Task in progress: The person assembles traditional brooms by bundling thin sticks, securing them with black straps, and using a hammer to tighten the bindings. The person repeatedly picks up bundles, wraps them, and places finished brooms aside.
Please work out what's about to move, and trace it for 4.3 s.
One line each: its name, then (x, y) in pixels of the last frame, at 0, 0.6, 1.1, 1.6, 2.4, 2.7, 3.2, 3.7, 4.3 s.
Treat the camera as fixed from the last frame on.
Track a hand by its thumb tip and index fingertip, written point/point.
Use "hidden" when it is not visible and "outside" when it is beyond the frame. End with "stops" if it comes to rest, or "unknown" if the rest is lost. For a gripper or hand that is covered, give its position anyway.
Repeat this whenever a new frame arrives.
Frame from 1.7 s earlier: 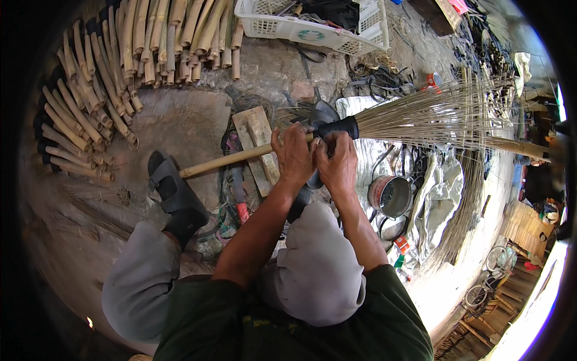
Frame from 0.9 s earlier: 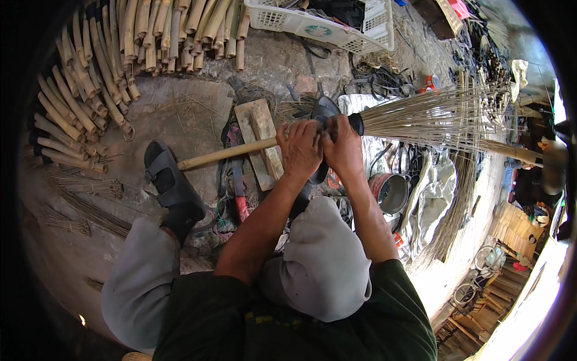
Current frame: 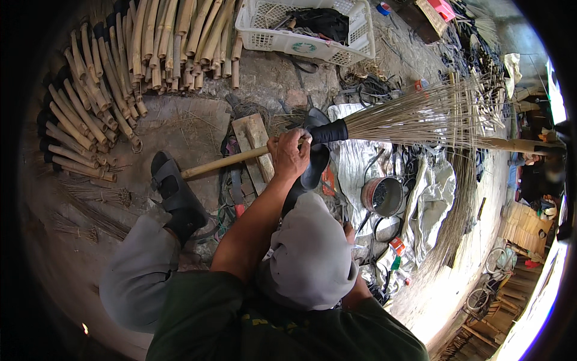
stick broom with bamboo handle and black binding: (328, 133) (329, 132) (329, 132) (330, 132) (330, 131) (330, 132) (331, 131) (309, 142) (305, 137)
metal hammer: hidden (330, 152) (345, 154) (332, 152) (332, 152) (320, 154) (333, 207) (336, 211) (336, 211)
left hand: (307, 140)/(305, 138) (308, 142)/(305, 136) (308, 141)/(306, 137) (308, 143)/(305, 134) (300, 150)/(297, 127) (300, 149)/(294, 124) (334, 143)/(318, 129) (309, 156)/(294, 139) (294, 140)/(288, 133)
right hand: (339, 220)/(342, 223) (325, 166)/(328, 172) (330, 165)/(328, 174) (332, 168)/(327, 178) (324, 170)/(323, 169) (316, 166)/(320, 175) (338, 210)/(339, 212) (371, 193)/(375, 194) (392, 188)/(394, 194)

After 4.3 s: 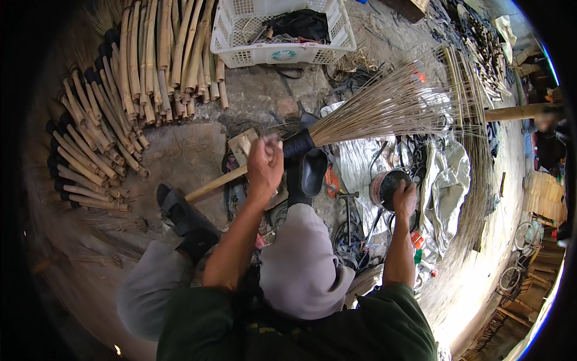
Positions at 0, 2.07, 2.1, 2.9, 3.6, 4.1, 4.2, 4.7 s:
metal hammer: (348, 211) (331, 157) (330, 156) (330, 157) (324, 156) (348, 163) (320, 156) (316, 157)
left hand: (287, 150)/(280, 144) (307, 137)/(305, 135) (307, 137)/(305, 135) (312, 155)/(297, 133) stops
right hand: (400, 180)/(404, 186) (331, 178)/(328, 187) (329, 174)/(327, 183) (329, 173)/(330, 171) (325, 173)/(329, 175) (329, 173)/(329, 175) (324, 174)/(327, 178) (318, 173)/(321, 178)

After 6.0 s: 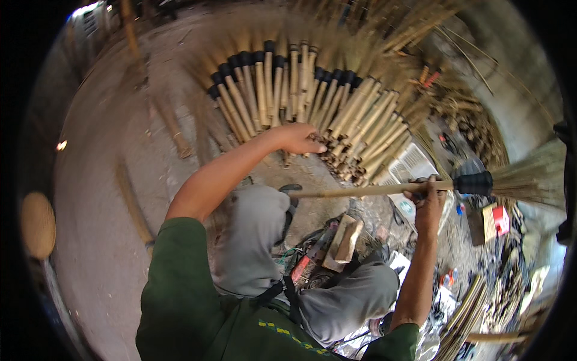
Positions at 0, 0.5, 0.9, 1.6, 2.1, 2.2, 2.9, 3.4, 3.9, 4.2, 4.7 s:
stick broom with bamboo handle and black binding: (471, 184) (421, 161) (414, 176) (423, 187) (394, 137) (381, 128) (384, 93) (317, 88) (212, 93) (182, 106) (136, 137)
left hand: (323, 156)/(314, 137) (262, 199)/(257, 193) (244, 194)/(240, 186) (266, 219)/(258, 214) (265, 237)/(261, 234) (264, 234)/(260, 230) (277, 211)/(279, 215) (250, 230)/(246, 234) (229, 225)/(229, 232) (218, 227)/(220, 235) (181, 231)/(182, 238)
right hand: (433, 179)/(429, 177) (381, 159)/(377, 162) (375, 170)/(367, 177) (384, 189)/(382, 192) (358, 204)/(357, 195) (360, 210)/(360, 201) (356, 225)/(357, 215) (372, 227)/(371, 219) (377, 223)/(378, 217) (382, 225)/(382, 221) (387, 227)/(387, 224)

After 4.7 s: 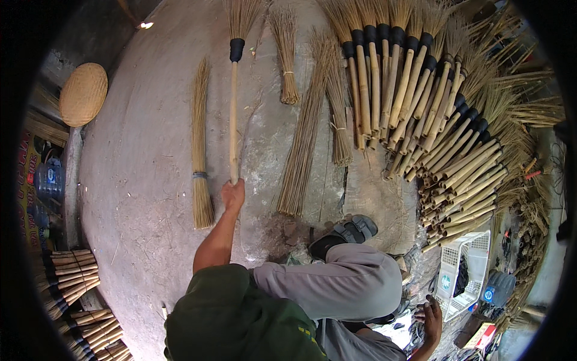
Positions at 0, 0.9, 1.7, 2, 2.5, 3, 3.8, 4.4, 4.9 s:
stick broom with bamboo handle and black binding: (236, 51) (230, 74) (230, 74) (230, 74) (230, 74) (230, 74) hidden hidden hidden
stick bundle tied with a dark band: (199, 149) (201, 150) (309, 130) (307, 131) (307, 131) (307, 131) hidden hidden hidden
white plastic basket: (463, 274) (463, 274) (463, 274) (463, 274) (463, 274) (463, 274) (431, 292) (441, 299) (441, 299)
black cloth piece: (463, 276) (463, 276) (463, 276) (463, 276) (463, 276) (463, 276) (420, 311) (432, 315) (470, 324)
left hand: (242, 178)/(238, 184) (215, 199)/(197, 198) (305, 189)/(287, 170) (351, 197)/(351, 186) (377, 215)/(372, 210) (399, 199)/(392, 190) (389, 201)/(385, 193) (400, 207)/(397, 199) (442, 251)/(438, 239)
right hand: (428, 303)/(428, 296) (421, 318)/(421, 315) (424, 317)/(424, 311) (420, 323)/(423, 315) (419, 319)/(422, 311) (427, 298)/(436, 294) (425, 319)/(423, 318) (446, 321)/(444, 320) (485, 334)/(487, 331)

